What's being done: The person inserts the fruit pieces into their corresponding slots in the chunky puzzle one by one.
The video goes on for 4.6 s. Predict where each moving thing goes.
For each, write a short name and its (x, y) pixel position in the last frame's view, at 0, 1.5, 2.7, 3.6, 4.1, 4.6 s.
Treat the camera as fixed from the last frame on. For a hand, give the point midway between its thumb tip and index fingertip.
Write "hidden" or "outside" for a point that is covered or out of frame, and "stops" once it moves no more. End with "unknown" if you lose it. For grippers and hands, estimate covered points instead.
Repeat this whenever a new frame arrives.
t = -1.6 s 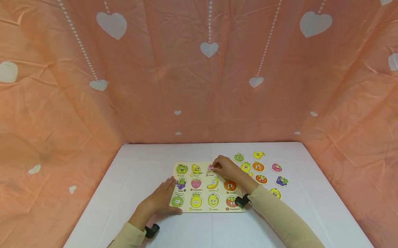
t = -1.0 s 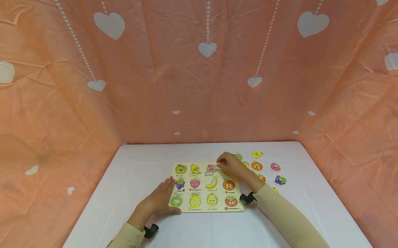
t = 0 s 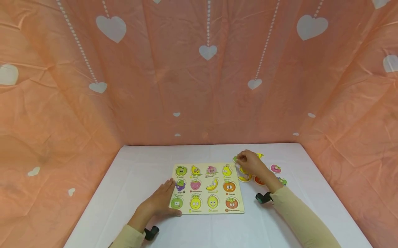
yellow pear puzzle piece: (259, 156) (257, 156) (256, 156) (256, 156) (254, 156) (250, 156)
right hand: (234, 161) (256, 156) (256, 157) (255, 157) (253, 157) (248, 157)

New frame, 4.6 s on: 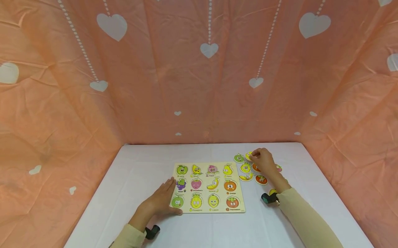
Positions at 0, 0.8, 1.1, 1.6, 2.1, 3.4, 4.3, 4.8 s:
yellow pear puzzle piece: (251, 156) (240, 159) (237, 162) (230, 166) (228, 169) stops
right hand: (249, 156) (239, 160) (236, 162) (229, 167) (227, 169) stops

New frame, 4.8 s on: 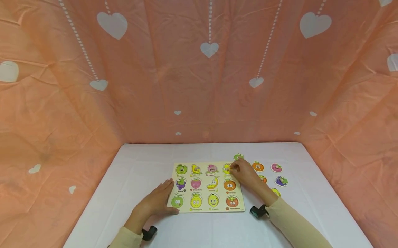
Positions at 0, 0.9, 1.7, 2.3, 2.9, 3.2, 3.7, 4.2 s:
right hand: (228, 170) (248, 171) (268, 175) (276, 178) stops

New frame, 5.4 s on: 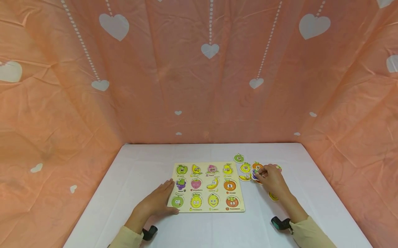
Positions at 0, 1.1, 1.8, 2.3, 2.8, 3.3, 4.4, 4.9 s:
purple grape puzzle piece: (257, 174) (231, 175) (216, 176) (205, 180) (194, 182) (186, 183) (180, 184) (181, 184)
right hand: (255, 176) (228, 176) (213, 177) (202, 181) (191, 182) (184, 183) (178, 184) (178, 183)

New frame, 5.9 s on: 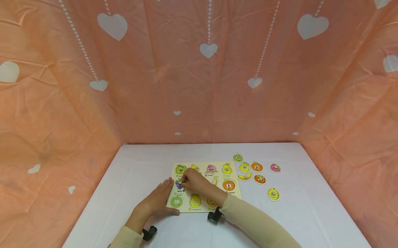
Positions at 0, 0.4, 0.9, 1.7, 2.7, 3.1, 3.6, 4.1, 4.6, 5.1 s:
right hand: (180, 185) (185, 181) (194, 178) (211, 175) (241, 171) (253, 168) (267, 167) (273, 168) stops

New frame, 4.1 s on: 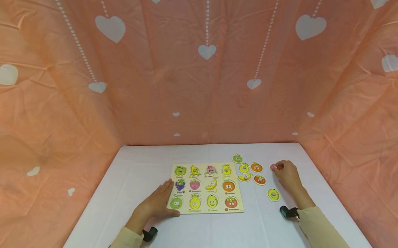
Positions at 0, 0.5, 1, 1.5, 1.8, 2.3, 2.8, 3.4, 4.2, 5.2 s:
pink strawberry puzzle piece: (274, 167) (274, 168) (274, 167) (273, 168) (270, 167) (262, 166) (254, 167) (244, 168) (230, 171) (211, 177)
right hand: (272, 169) (273, 169) (273, 170) (272, 169) (269, 168) (261, 167) (253, 167) (243, 169) (228, 172) (209, 178)

